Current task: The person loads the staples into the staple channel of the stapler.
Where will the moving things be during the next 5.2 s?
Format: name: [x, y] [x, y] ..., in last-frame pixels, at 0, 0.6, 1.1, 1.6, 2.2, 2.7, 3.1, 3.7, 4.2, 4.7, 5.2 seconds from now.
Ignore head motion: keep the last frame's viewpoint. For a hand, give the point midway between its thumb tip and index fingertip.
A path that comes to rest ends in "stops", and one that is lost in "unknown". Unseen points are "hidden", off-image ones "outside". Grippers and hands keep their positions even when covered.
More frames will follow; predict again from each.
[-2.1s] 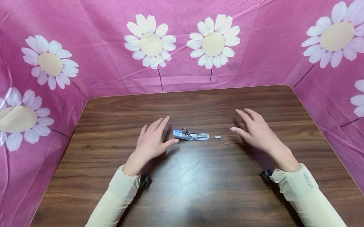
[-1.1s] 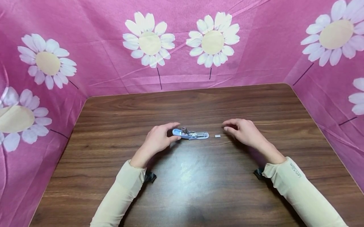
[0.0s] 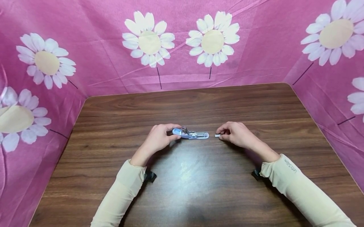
small silver strip of staples: [217, 136] [217, 136] [217, 133] [219, 126] [216, 124] [218, 120] [215, 120] [213, 119] [208, 122] [205, 126] [202, 130]
right hand: [222, 136] [224, 137] [224, 134] [225, 127] [223, 126] [223, 121] [220, 121] [217, 121] [212, 123] [208, 127] [206, 131]

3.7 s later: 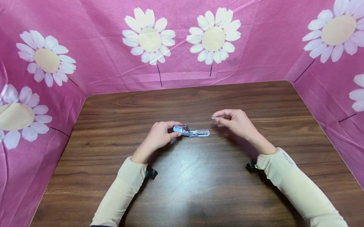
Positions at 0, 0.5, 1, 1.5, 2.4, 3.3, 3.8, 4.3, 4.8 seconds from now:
small silver strip of staples: [214, 117] [209, 120] [205, 124] [203, 128] [202, 130] [201, 131] [202, 130] [202, 131] hidden
right hand: [218, 119] [213, 121] [209, 125] [206, 129] [205, 130] [204, 131] [206, 131] [207, 131] [210, 131]

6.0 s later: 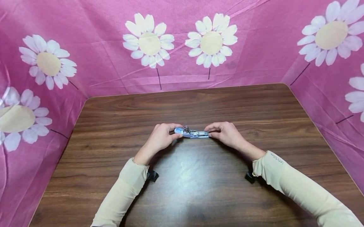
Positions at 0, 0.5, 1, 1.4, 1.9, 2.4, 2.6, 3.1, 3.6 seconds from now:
small light blue stapler: [192, 134] [193, 133] [195, 133] [198, 132] [201, 132] [199, 132] [200, 132] stops
left hand: [187, 131] [189, 129] [194, 126] [202, 127] [210, 128] [204, 130] [204, 129] [208, 131] [208, 132]

